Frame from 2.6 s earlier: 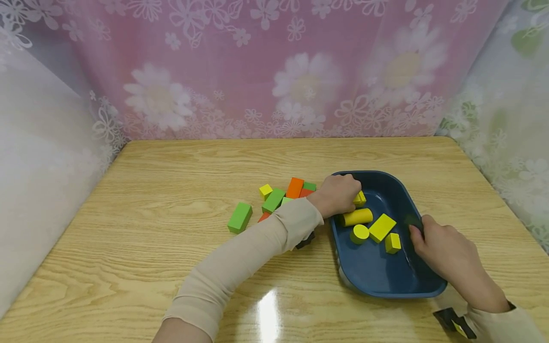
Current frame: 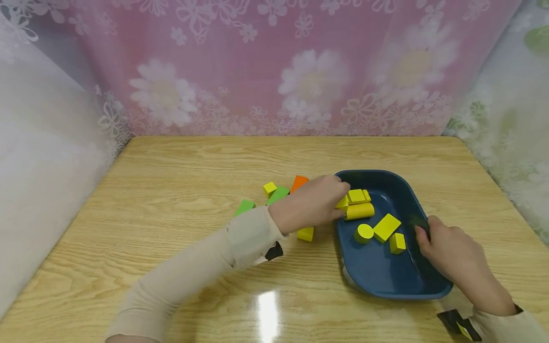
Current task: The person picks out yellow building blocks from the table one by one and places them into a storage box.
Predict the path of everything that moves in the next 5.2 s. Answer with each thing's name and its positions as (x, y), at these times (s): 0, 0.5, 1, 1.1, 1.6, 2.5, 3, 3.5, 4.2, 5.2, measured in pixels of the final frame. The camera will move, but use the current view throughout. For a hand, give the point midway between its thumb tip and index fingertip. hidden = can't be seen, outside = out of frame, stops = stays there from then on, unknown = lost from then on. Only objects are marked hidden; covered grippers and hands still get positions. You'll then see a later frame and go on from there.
yellow cube block: (342, 202) (348, 213) (352, 217) (352, 216) (353, 216) (356, 218) (351, 219) stops
small yellow cube block: (270, 189) (270, 189) (270, 189) (270, 189) (270, 189) (270, 189) (270, 189) (270, 189) (271, 190) (281, 179)
left hand: (349, 207) (353, 210) (352, 209) (352, 209) (354, 213) (354, 219) (358, 192) (282, 179) (275, 193) (291, 181)

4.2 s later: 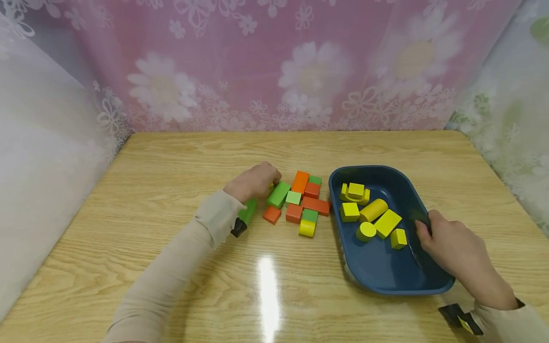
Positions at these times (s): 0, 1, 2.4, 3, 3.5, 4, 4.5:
small yellow cube block: (272, 186) (282, 174) hidden hidden hidden hidden (344, 202)
left hand: (275, 189) (291, 176) (353, 200) (351, 201) (352, 200) (355, 197) (327, 236)

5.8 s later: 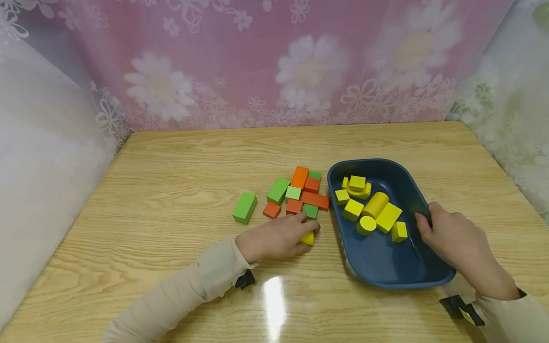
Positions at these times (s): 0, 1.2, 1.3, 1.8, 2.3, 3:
rounded yellow block: (307, 237) hidden hidden hidden (364, 201) hidden
left hand: (319, 241) (376, 196) (374, 196) (377, 194) (370, 197) unknown

